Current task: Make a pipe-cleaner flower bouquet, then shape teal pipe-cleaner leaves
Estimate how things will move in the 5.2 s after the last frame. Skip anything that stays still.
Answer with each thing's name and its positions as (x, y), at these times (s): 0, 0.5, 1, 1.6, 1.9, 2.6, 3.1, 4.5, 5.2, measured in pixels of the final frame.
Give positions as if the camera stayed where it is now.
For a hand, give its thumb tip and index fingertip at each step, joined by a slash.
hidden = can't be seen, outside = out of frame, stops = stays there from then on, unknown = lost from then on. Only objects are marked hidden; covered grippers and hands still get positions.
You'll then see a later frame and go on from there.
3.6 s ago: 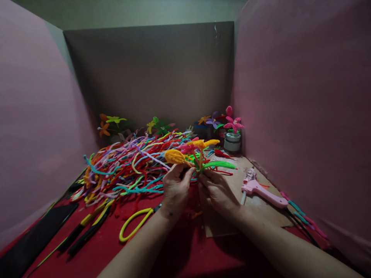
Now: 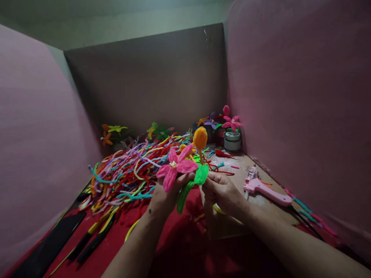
pink and orange pipe-cleaner flower bouquet: (189, 165) (192, 171) (193, 162) (209, 159) (202, 159) (211, 153) (204, 160) (205, 155) (203, 157)
right hand: (203, 177)/(208, 188) (207, 178)/(214, 188) (208, 178)/(212, 185) (208, 174)/(205, 167) (202, 177)/(196, 178) (211, 174)/(205, 177) (202, 181)/(201, 186) (203, 175)/(206, 178) (202, 177)/(202, 184)

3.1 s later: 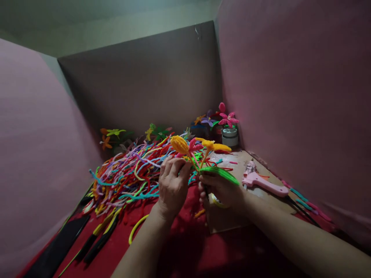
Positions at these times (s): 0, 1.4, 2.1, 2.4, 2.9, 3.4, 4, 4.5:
pink and orange pipe-cleaner flower bouquet: (201, 157) (202, 152) (200, 155) (204, 152) (208, 154) (209, 148) (204, 154) (196, 154)
left hand: (191, 170)/(192, 166) (178, 170)/(181, 169) (184, 170)/(183, 165) (174, 172)/(172, 171) (214, 186)/(212, 188) (188, 169)/(185, 171) (208, 182)/(205, 184) (207, 177)/(207, 185)
right hand: (200, 177)/(200, 182) (201, 172)/(204, 175) (200, 174)/(201, 181) (204, 171)/(202, 175) (203, 171)/(205, 172) (208, 164)/(207, 171) (204, 168)/(201, 166) (202, 171)/(202, 174)

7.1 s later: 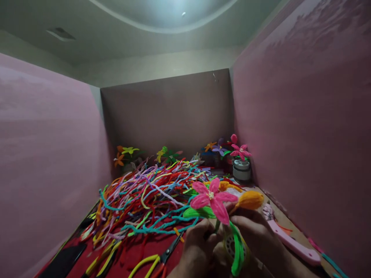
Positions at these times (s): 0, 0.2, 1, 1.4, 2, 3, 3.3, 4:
pink and orange pipe-cleaner flower bouquet: (220, 205) (217, 202) (247, 195) (260, 191) (270, 190) hidden hidden (257, 195)
left hand: (217, 236)/(214, 240) (217, 236)/(211, 243) (206, 228)/(210, 233) (206, 161)/(206, 162) (209, 164)/(206, 161) (200, 151)/(198, 149) unknown

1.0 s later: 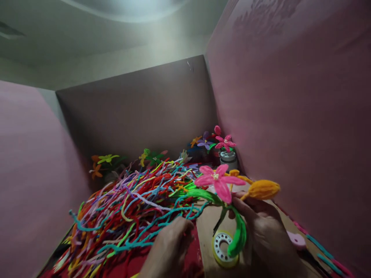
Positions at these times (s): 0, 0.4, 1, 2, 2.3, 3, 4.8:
pink and orange pipe-cleaner flower bouquet: (229, 193) (242, 186) (253, 181) hidden hidden (241, 187) (181, 133)
left hand: (191, 234)/(196, 238) (191, 158)/(191, 159) (197, 160)/(194, 157) (186, 147)/(184, 145) unknown
right hand: (232, 197)/(227, 197) (245, 192)/(247, 192) (254, 192)/(253, 193) unknown

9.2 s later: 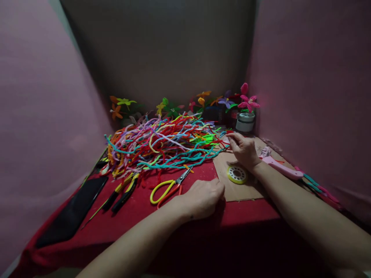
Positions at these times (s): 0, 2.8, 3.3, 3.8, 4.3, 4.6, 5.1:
left hand: (217, 196)/(221, 197) (67, 212)/(51, 203) (75, 231)/(55, 218) (107, 200)/(105, 192) (170, 191)/(173, 192) (159, 193)/(166, 191) (167, 165)/(173, 161)

